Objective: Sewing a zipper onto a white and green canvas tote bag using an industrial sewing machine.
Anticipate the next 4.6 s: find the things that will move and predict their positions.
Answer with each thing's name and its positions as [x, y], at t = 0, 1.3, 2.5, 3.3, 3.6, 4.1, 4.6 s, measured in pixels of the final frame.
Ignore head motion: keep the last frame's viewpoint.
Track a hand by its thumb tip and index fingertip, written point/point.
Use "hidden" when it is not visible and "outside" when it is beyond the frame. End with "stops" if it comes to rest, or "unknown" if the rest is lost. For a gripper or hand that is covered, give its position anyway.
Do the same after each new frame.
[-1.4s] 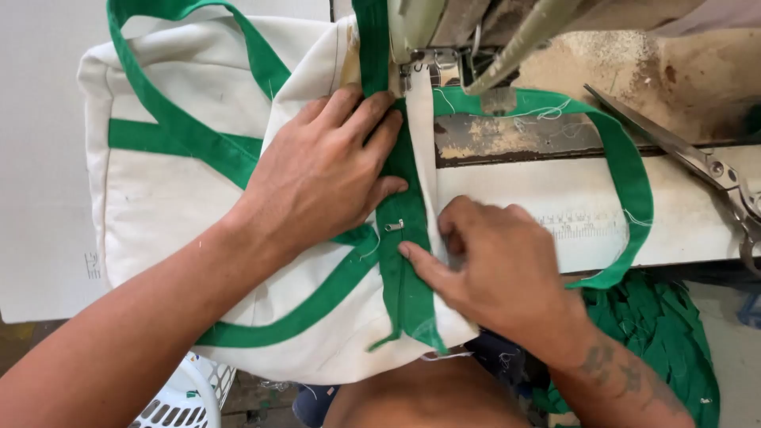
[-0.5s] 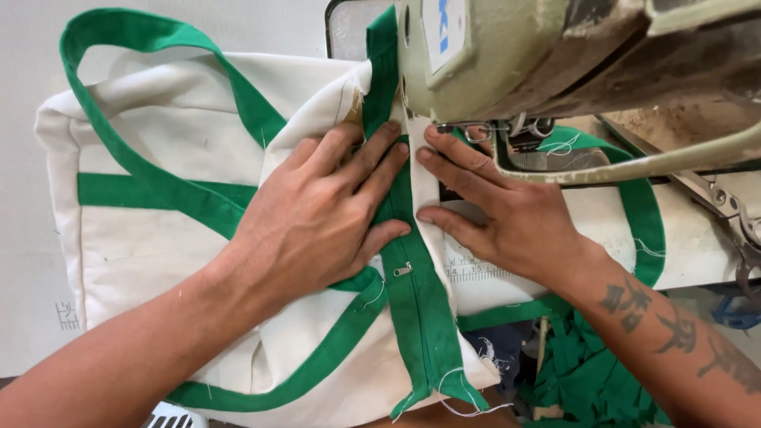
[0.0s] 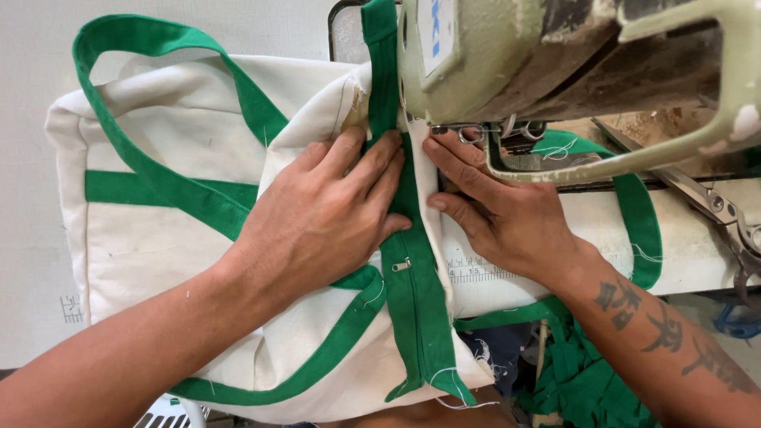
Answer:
green zipper: [400, 220] [399, 225] [398, 216] [392, 209] [389, 198] stops
left hand: [409, 227]/[399, 148] [407, 230]/[407, 160] [409, 227]/[402, 147] [400, 213]/[404, 148] stops
right hand: [438, 200]/[435, 149] [420, 215]/[422, 143] [416, 228]/[421, 165] [414, 219]/[421, 143] stops

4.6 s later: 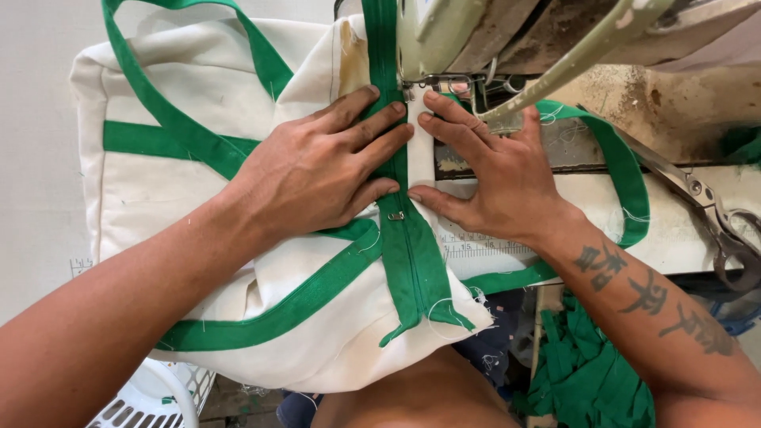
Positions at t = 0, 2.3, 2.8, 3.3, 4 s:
white canvas tote bag with green handles: [250, 196] [260, 236] [263, 244] [256, 247] [257, 225]
green zipper: [392, 172] [395, 193] [395, 193] [393, 190] [394, 173]
left hand: [398, 185]/[410, 124] [390, 190]/[417, 138] [386, 202]/[418, 149] [380, 202]/[415, 148] [382, 194]/[417, 140]

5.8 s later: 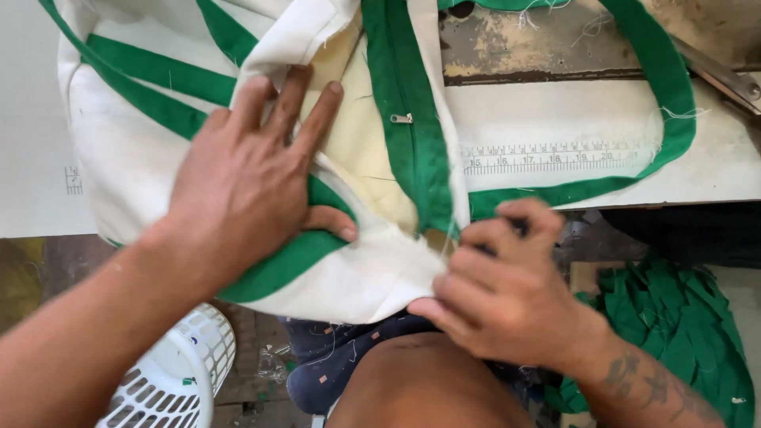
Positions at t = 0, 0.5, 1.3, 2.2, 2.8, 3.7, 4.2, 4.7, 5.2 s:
white canvas tote bag with green handles: [262, 143] [242, 118] [239, 147] [245, 154] [245, 154] [242, 155] [233, 131] [237, 117] [235, 112]
green zipper: [404, 113] [391, 107] [393, 121] [391, 128] [383, 130] [389, 123] [387, 114] [388, 80] [388, 87]
left hand: [366, 229]/[333, 76] [344, 226]/[386, 136] [386, 219]/[402, 149] [364, 209]/[404, 155] [355, 202]/[401, 158] [381, 225]/[406, 159] [398, 180]/[413, 99] [402, 179]/[422, 93] [416, 137]/[392, 89]
right hand: [402, 302]/[439, 283] [441, 176]/[469, 159] [433, 251]/[454, 284] [455, 240]/[444, 289] [398, 264]/[440, 293] [439, 265]/[469, 296] [424, 271]/[440, 293] [434, 289]/[433, 289] [424, 152]/[415, 54]

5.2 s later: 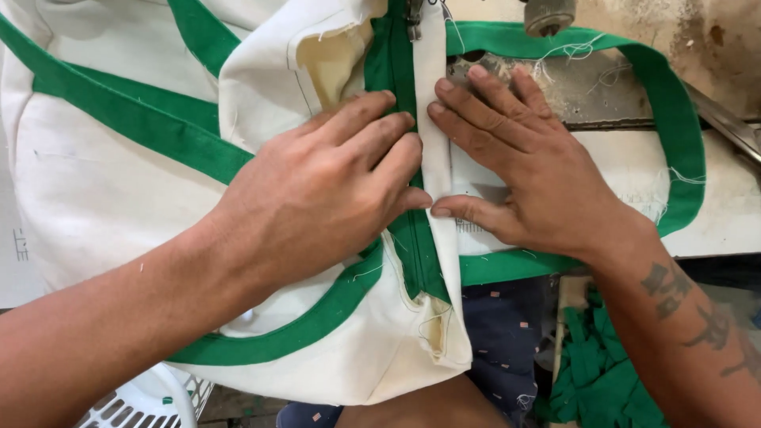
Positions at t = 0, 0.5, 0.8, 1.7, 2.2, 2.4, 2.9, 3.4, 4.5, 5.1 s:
white canvas tote bag with green handles: [226, 178] [224, 180] [228, 182] [234, 207] [253, 189] [249, 184] [248, 192] [241, 189] [233, 196] [244, 190]
green zipper: [402, 149] [399, 158] [399, 154] [395, 146] [394, 118] [390, 108] [438, 225] [405, 149] [408, 161] [402, 149]
left hand: [432, 204]/[405, 150] [411, 218]/[396, 154] [410, 215]/[409, 156] [392, 186]/[421, 120] [385, 153]/[408, 91] [379, 138]/[403, 76] [415, 366]/[419, 336] [412, 244]/[407, 230] [388, 272]/[411, 244] [390, 247]/[431, 205]
right hand: [436, 209]/[430, 108] [434, 204]/[429, 107] [418, 211]/[422, 112] [406, 224]/[412, 113] [411, 188]/[411, 83] [409, 176]/[410, 68] [475, 181]/[502, 129] [456, 277]/[466, 296] [445, 297]/[455, 302] [437, 290]/[449, 307]

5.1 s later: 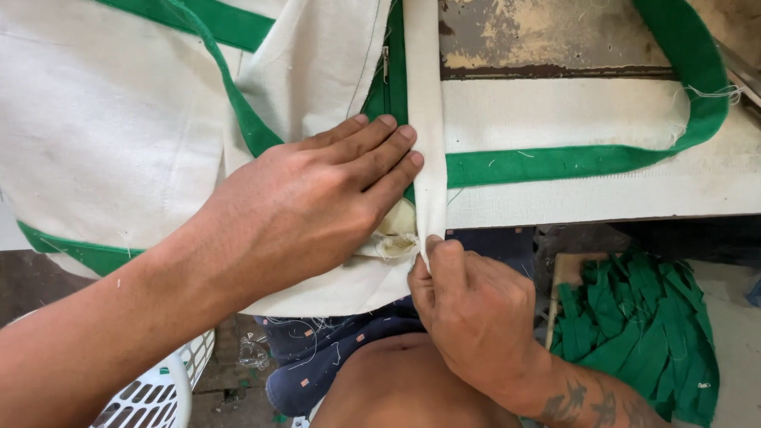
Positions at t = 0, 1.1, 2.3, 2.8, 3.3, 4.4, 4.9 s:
white canvas tote bag with green handles: [220, 131] [205, 123] [213, 69] [216, 78] [171, 43] [216, 98] [211, 121]
green zipper: [390, 89] [390, 135] [389, 49] outside outside [402, 41] [401, 54]
left hand: [377, 198]/[421, 153] [385, 130]/[384, 101] [380, 123]/[420, 41] [326, 61]/[326, 1] [450, 356]/[386, 319] [389, 233]/[395, 95] [344, 199]/[357, 188]
right hand: [427, 249]/[439, 265] [423, 195]/[418, 106] [425, 162]/[420, 55] [424, 117]/[412, 11] [445, 270]/[417, 129] [393, 389]/[415, 310] [435, 164]/[451, 201]

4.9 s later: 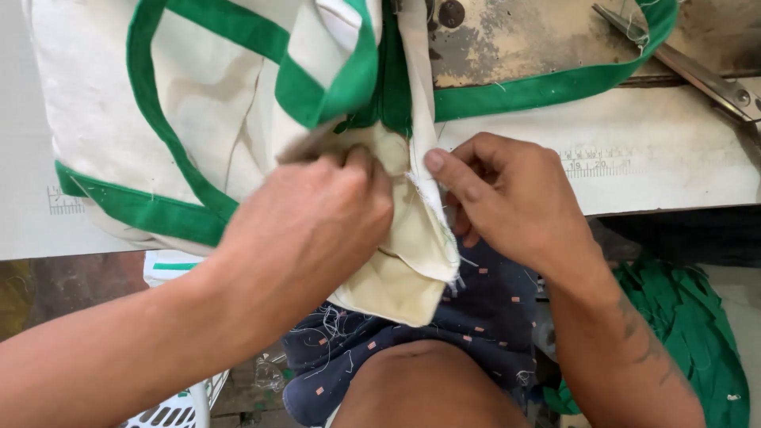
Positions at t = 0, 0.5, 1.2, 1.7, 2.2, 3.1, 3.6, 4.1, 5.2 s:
white canvas tote bag with green handles: [238, 131] [236, 119] [237, 117] [234, 114] [225, 122] [227, 113] [230, 117] [220, 119] [239, 86]
green zipper: [394, 71] [389, 61] [387, 60] [385, 59] [384, 65] [389, 58] [383, 56] [382, 68] [374, 21]
left hand: [349, 195]/[360, 187] [362, 205]/[344, 217] [373, 168]/[405, 119] [363, 179]/[401, 118] [350, 176]/[391, 114] [364, 163]/[410, 100] [356, 158]/[385, 99] [351, 174]/[365, 127] [390, 115]/[395, 47]
right hand: [427, 162]/[444, 196] [430, 173]/[468, 188] [422, 219]/[438, 191] [429, 220]/[439, 227] [438, 205]/[446, 224] [417, 164]/[409, 92] [413, 168]/[417, 81] [413, 163]/[410, 94] [415, 136]/[406, 63]

